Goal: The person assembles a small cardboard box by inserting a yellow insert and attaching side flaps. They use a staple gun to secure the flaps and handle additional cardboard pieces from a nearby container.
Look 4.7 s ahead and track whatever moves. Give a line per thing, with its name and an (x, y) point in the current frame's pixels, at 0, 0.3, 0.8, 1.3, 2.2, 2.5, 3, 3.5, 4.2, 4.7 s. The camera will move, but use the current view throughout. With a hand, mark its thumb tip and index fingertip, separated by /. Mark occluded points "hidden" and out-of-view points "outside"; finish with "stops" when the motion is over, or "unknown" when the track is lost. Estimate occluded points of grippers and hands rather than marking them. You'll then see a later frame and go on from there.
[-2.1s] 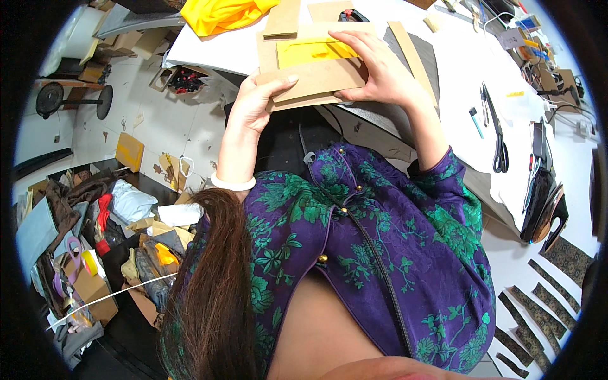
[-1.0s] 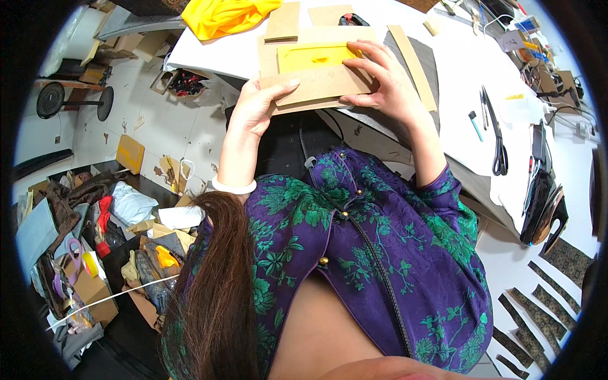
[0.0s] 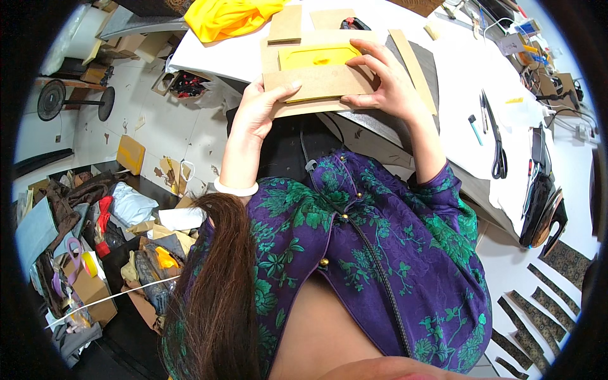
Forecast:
cardboard panel assembly with yellow insert: (319, 71) (319, 71) (319, 71) (319, 71) (324, 74) (316, 80) (311, 87) (310, 85) (317, 89) (314, 50)
black spring clamp with red tips: (354, 24) (354, 24) (354, 24) (354, 24) (356, 26) (368, 22) (379, 70) (365, 79) (417, 74) (410, 98)
left hand: (298, 85)/(290, 71) (298, 85)/(290, 72) (295, 82)/(289, 72) (295, 83)/(289, 73) (301, 90)/(289, 71) (292, 98)/(279, 79) (289, 103)/(277, 91) (290, 104)/(279, 93) (285, 109)/(280, 96) (286, 77)/(279, 63)
right hand: (348, 95)/(350, 62) (349, 93)/(351, 62) (348, 95)/(349, 62) (349, 95)/(349, 63) (352, 16)/(374, 14) (350, 4)/(364, 9) (362, 95)/(367, 49) (359, 101)/(350, 53) (406, 77)/(418, 58) (392, 107)/(400, 106)

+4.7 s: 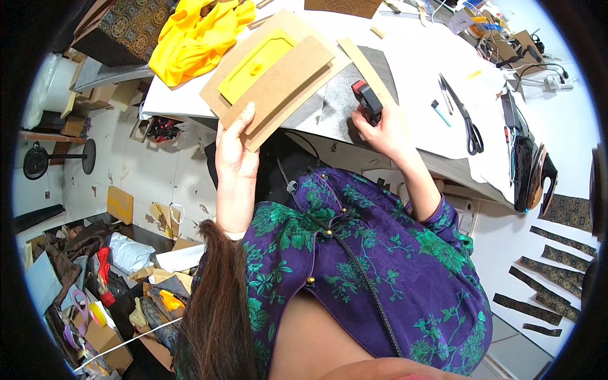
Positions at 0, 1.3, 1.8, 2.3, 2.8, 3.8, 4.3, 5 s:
cardboard panel assembly with yellow insert: (270, 76) (153, 201) (132, 198) (128, 184) (127, 172) (129, 171) (128, 170) (126, 166)
black spring clamp with red tips: (368, 101) (170, 157) (127, 169) (123, 156) (123, 144) (129, 144) (129, 150) (149, 185)
black spring clamp with red tips: hidden hidden hidden hidden (157, 146) (150, 160) (150, 168) (118, 202)
left hand: (248, 107)/(241, 95) (166, 218)/(159, 220) (141, 204)/(143, 206) (135, 187)/(136, 189) (136, 176)/(137, 178) (137, 175)/(138, 175) (138, 178)/(138, 178) (128, 197)/(129, 186)
right hand: (353, 114)/(362, 111) (157, 204)/(160, 199) (163, 149)/(166, 153) (179, 119)/(178, 111) (155, 150)/(156, 145) (156, 161)/(157, 153) (133, 157)/(136, 140) (137, 166)/(138, 163)

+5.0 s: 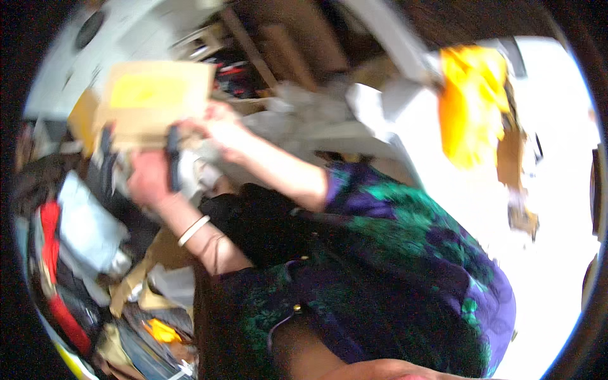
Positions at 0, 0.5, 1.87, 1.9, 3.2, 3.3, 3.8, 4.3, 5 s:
cardboard panel assembly with yellow insert: (154, 103) (215, 156) (385, 253) (385, 253) (365, 236) (364, 237) (257, 237) (160, 163) (150, 131)
black spring clamp with red tips: (174, 156) (236, 230) (354, 304) (354, 303) (339, 285) (339, 284) (273, 283) (203, 196) (183, 163)
black spring clamp with red tips: (106, 157) (152, 226) (314, 287) (315, 286) (296, 265) (294, 261) (204, 285) (144, 222) (130, 182)
short cardboard rectangle: (463, 191) (463, 191) (446, 213) (440, 217) (425, 225) (423, 224) (463, 174) (469, 203) hidden
left hand: (130, 160)/(136, 134) (190, 192)/(190, 165) (375, 266)/(359, 235) (376, 266)/(358, 234) (360, 238)/(330, 206) (360, 238)/(325, 208) (226, 250)/(222, 222) (136, 171)/(137, 168) (129, 140)/(130, 139)
right hand: (181, 122)/(180, 115) (439, 205)/(451, 180) (478, 195)/(478, 180) (474, 195)/(472, 180) (438, 210)/(451, 167) (438, 210)/(448, 175) (481, 173)/(480, 160) (253, 127)/(249, 123) (237, 29)/(230, 38)

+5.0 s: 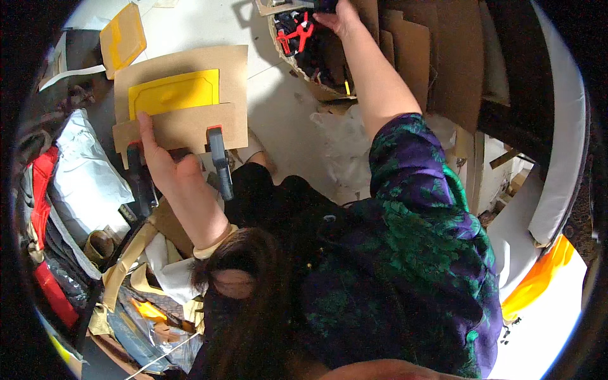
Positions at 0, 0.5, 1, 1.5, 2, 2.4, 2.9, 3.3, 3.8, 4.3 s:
cardboard panel assembly with yellow insert: (181, 103) (179, 104) (185, 97) (194, 94) (194, 100) (196, 99) (197, 90) (191, 97) (212, 100) (354, 303)
black spring clamp with red tips: (219, 161) (213, 168) (218, 162) (228, 159) (214, 174) (213, 175) (221, 163) (217, 167) (221, 185) (313, 326)
black spring clamp with red tips: (140, 175) (135, 177) (139, 169) (144, 163) (134, 152) (133, 154) (138, 148) (129, 155) (128, 152) (216, 317)
long cardboard strip: hidden hidden hidden hidden hidden hidden hidden (343, 50) outside (442, 349)
left hand: (144, 116)/(150, 106) (139, 120)/(149, 112) (144, 112)/(153, 105) (156, 101)/(163, 98) (142, 107)/(155, 96) (142, 104)/(156, 98) (145, 97)/(161, 89) (143, 104)/(155, 96) (147, 102)/(175, 76) (322, 334)/(294, 264)
right hand: outside/(321, 0) (307, 86)/(308, 82) (329, 59)/(329, 60) (333, 66)/(342, 66) (249, 88)/(253, 70) (237, 110)/(231, 98) (340, 74)/(345, 70) (361, 60)/(364, 57) (384, 53)/(409, 21) (505, 338)/(517, 326)

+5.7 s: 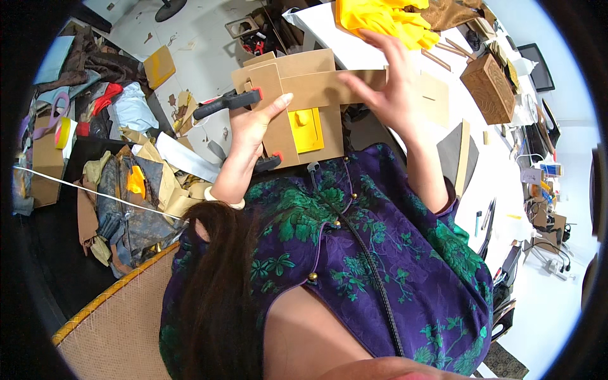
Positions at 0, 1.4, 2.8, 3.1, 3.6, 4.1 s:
cardboard panel assembly with yellow insert: (295, 116) (275, 135) (203, 91) (216, 82) (260, 86) (254, 98)
black spring clamp with red tips: (268, 163) (252, 173) (192, 121) (191, 120) (217, 119) (207, 121)
black spring clamp with red tips: (228, 103) (223, 121) (160, 99) (161, 73) (205, 51) (202, 51)
large black and red clamp: hidden hidden (254, 19) (356, 13) (392, 65) (394, 61)
long cardboard strip: (331, 88) (291, 106) (219, 64) (244, 53) (311, 77) (307, 96)
left hand: (288, 98)/(267, 79) (276, 118)/(262, 101) (184, 82)/(181, 83) (204, 60)/(195, 54) (264, 67)/(255, 48) (261, 79)/(248, 56)
right hand: (343, 75)/(365, 32) (286, 110)/(298, 99) (264, 16)/(274, 18) (370, 38)/(384, 37) (416, 97)/(427, 57) (428, 74)/(410, 47)

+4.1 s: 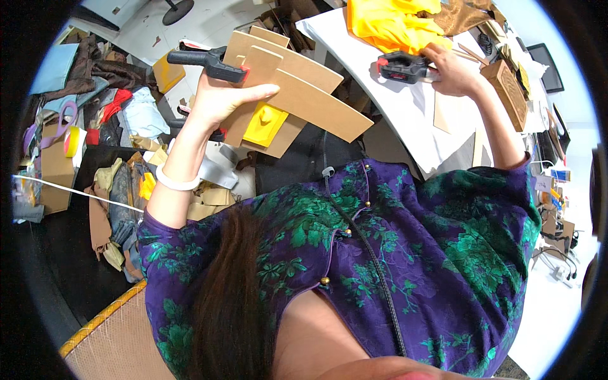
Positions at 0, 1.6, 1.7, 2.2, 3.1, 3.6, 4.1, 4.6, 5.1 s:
cardboard panel assembly with yellow insert: (264, 109) (281, 90) (283, 89) (267, 89) (276, 101) (282, 110) (289, 117) (312, 118) (398, 107)
black spring clamp with red tips: (217, 134) (243, 136) (247, 136) (254, 144) (275, 150) (281, 154) (284, 158) (292, 161) (357, 143)
black spring clamp with red tips: (208, 62) (205, 67) (204, 70) (205, 86) (209, 113) (216, 113) (222, 113) (243, 100) (334, 63)
large black and red clamp: (405, 66) (254, 22) (252, 20) (213, 33) (235, 43) (256, 48) (268, 52) (299, 47) (407, 42)
long cardboard strip: (318, 106) (318, 24) (313, 19) (262, 12) (286, 29) (301, 39) (311, 47) (342, 49) (436, 63)
medium cardboard rectangle: hidden hidden hidden hidden (313, 78) (328, 105) (333, 112) (359, 119) (473, 141)
left hand: (271, 90)/(256, 66) (248, 52)/(253, 51) (248, 53)/(251, 53) (224, 70)/(243, 62) (244, 72)/(249, 69) (255, 78)/(253, 74) (269, 84)/(265, 81) (292, 84)/(292, 78) (389, 72)/(382, 65)
right hand: (438, 79)/(420, 51) (307, 53)/(299, 54) (300, 44)/(291, 47) (276, 79)/(272, 75) (333, 90)/(348, 82) (318, 92)/(337, 88) (314, 92)/(329, 86) (329, 87)/(336, 77) (478, 109)/(487, 114)

